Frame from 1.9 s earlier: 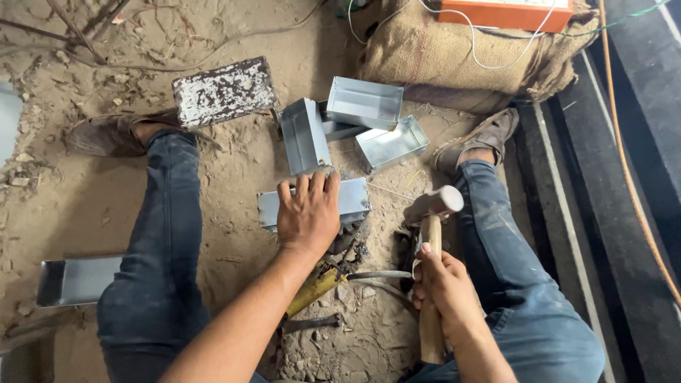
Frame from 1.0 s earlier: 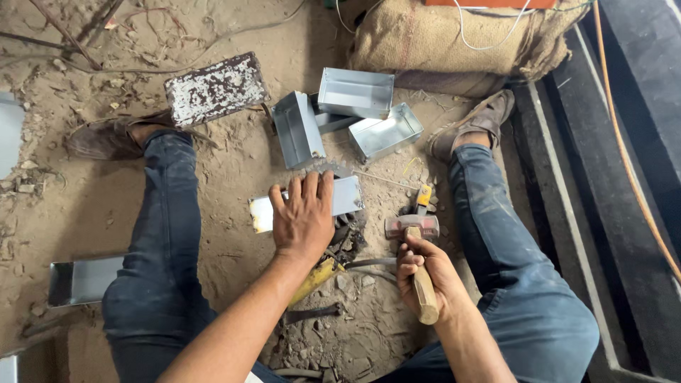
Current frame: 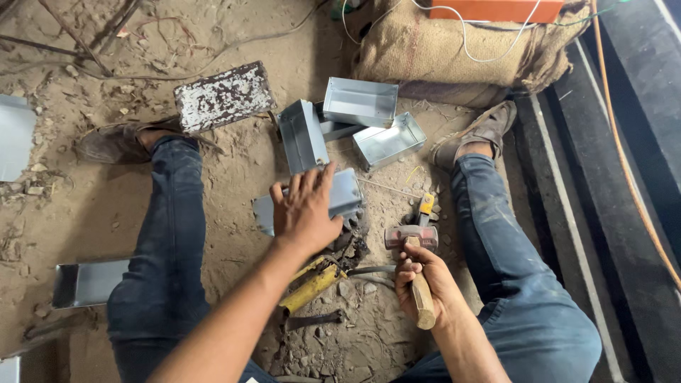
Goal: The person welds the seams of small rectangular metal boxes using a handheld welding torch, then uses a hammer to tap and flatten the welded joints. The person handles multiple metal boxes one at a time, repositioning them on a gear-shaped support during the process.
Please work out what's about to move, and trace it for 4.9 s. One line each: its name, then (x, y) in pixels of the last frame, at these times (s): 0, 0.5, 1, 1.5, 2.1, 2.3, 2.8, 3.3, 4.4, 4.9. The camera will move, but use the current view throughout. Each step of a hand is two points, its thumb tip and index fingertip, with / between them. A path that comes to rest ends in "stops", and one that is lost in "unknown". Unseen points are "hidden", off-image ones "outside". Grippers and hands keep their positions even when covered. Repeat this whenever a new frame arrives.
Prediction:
small rectangular metal box: (309, 202) (317, 211) (316, 194) (313, 198) (313, 205) (315, 199) (311, 201) (347, 179) (329, 176) (338, 181)
wooden-handled hammer: (416, 266) (419, 267) (419, 262) (415, 239) (395, 235) (404, 217) (400, 217) (427, 233) (442, 241) (431, 225)
left hand: (333, 220)/(329, 161) (314, 203)/(298, 173) (325, 179)/(314, 182) (325, 181)/(323, 178) (329, 186)/(326, 180) (330, 188)/(326, 184) (330, 190)/(327, 182) (343, 224)/(328, 189) (352, 211)/(340, 209) (359, 216)/(348, 210)
right hand: (409, 245)/(408, 256) (412, 246)/(411, 255) (411, 242)/(410, 257) (398, 253)/(395, 246) (380, 235)/(384, 243) (388, 226)/(388, 233) (391, 223)/(393, 234) (418, 227)/(417, 243) (442, 246)/(426, 256) (425, 231)/(423, 253)

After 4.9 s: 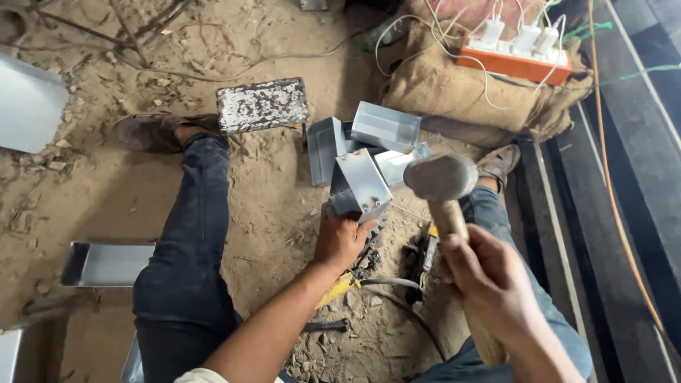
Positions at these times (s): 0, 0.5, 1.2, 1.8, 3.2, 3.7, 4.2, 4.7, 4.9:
small rectangular metal box: (359, 189) (360, 186) (362, 184) (356, 186) (363, 186) (342, 183) (348, 196) stops
wooden-handled hammer: (454, 236) (456, 234) (453, 225) (421, 236) (418, 250) (435, 263) (434, 262) (414, 252) (428, 245)
left hand: (374, 224)/(363, 218) (377, 217)/(363, 226) (375, 219)/(362, 231) (374, 218)/(364, 226) (375, 221)/(361, 229) (345, 213)/(348, 206) (319, 166)/(333, 183) (320, 164)/(327, 172) (321, 166)/(327, 177)
right hand: (450, 241)/(444, 261) (453, 239)/(444, 261) (448, 226)/(437, 248) (418, 240)/(416, 256) (412, 255)/(408, 265) (431, 255)/(422, 270) (435, 261)/(422, 277) (413, 250)/(404, 270) (424, 253)/(413, 264)

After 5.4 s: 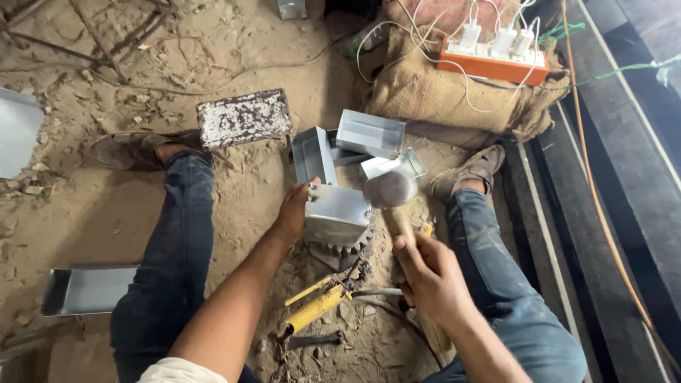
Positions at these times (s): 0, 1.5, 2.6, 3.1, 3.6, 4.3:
small rectangular metal box: (337, 215) (322, 205) (326, 202) (327, 209) stops
wooden-handled hammer: (405, 238) (432, 259) (427, 259) (420, 247) (399, 251) (401, 244)
left hand: (313, 180)/(320, 188) (350, 222)/(333, 226) (323, 198)/(342, 176) (325, 200)/(346, 181) (326, 199)/(353, 193) (323, 200)/(353, 193)
right hand: (399, 236)/(397, 257) (432, 252)/(420, 270) (429, 261)/(414, 272) (415, 246)/(404, 259) (400, 247)/(394, 266) (400, 242)/(397, 259)

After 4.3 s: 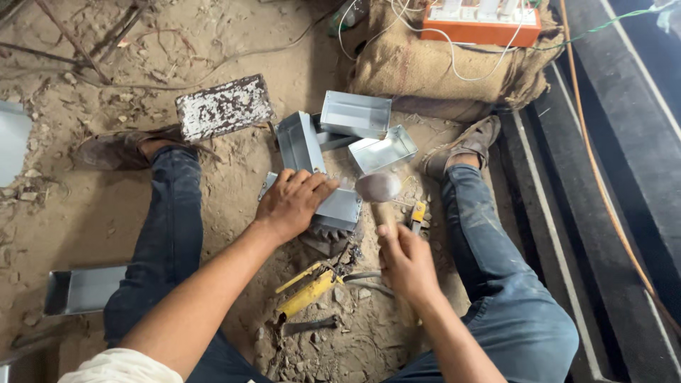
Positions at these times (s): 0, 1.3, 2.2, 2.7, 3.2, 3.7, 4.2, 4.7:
small rectangular metal box: (312, 202) (311, 199) (311, 199) (305, 204) (307, 186) (307, 188) stops
wooden-handled hammer: (388, 230) (397, 240) (388, 259) (411, 252) (412, 245) (396, 228) (375, 221) (384, 248)
left hand: (309, 191)/(338, 181) (309, 193)/(331, 181) (309, 190)/(331, 177) (315, 219)/(328, 169) (316, 189)/(308, 161) (324, 186)/(324, 172) stops
right hand: (386, 227)/(386, 245) (387, 236)/(385, 256) (380, 256)/(384, 274) (407, 236)/(399, 256) (406, 237)/(401, 258) (388, 227)/(383, 243) (370, 221)/(370, 241) (375, 242)/(377, 261)

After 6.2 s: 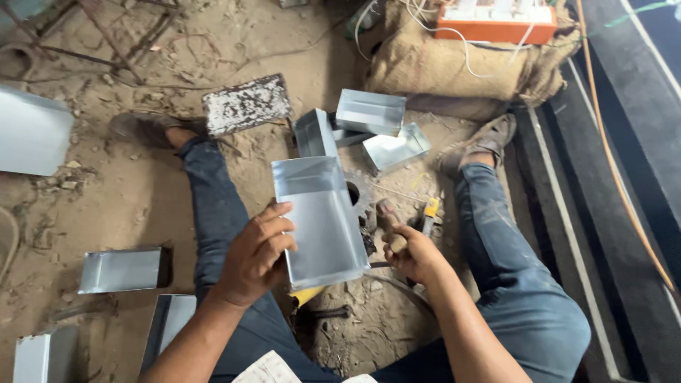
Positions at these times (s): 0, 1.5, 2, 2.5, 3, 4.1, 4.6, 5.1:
small rectangular metal box: (319, 221) (339, 236) (340, 235) (354, 228) (349, 230) (338, 267) (347, 245) (387, 212)
wooden-handled hammer: (392, 229) (396, 210) stops
left hand: (285, 246)/(289, 241) (336, 257)/(315, 218) (328, 267)/(318, 225) (363, 273)/(339, 214) (354, 257)/(333, 222) (294, 239)/(338, 236) (289, 234)/(325, 233) (278, 253)/(312, 258)
right hand: (397, 226)/(391, 233) (380, 273)/(403, 201) (362, 273)/(384, 212) (365, 262)/(391, 221) (359, 265)/(382, 224) (403, 245)/(400, 220) (379, 259)/(360, 249) (407, 240)/(390, 220)

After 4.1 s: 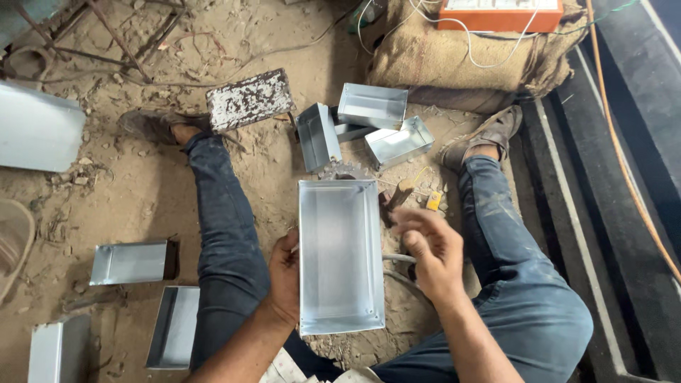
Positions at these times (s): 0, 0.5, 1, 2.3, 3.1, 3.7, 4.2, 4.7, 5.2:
small rectangular metal box: (340, 256) (348, 236) (387, 203) (353, 237) (346, 224) (327, 193) (343, 103) (362, 91) (362, 91)
left hand: (297, 232)/(341, 228) (292, 227)/(328, 226) (281, 247)/(316, 252) (300, 249)/(323, 254) (332, 267)/(333, 247) (324, 239)/(325, 229) (354, 123)/(355, 129) (357, 157)/(364, 152) (279, 248)/(290, 243)
right hand: (405, 236)/(402, 211) (382, 250)/(363, 241) (409, 231)/(392, 212) (376, 249)/(370, 241) (376, 247)/(373, 218) (447, 222)/(418, 209) (471, 214)/(442, 196) (455, 214)/(433, 198) (386, 235)/(382, 220)

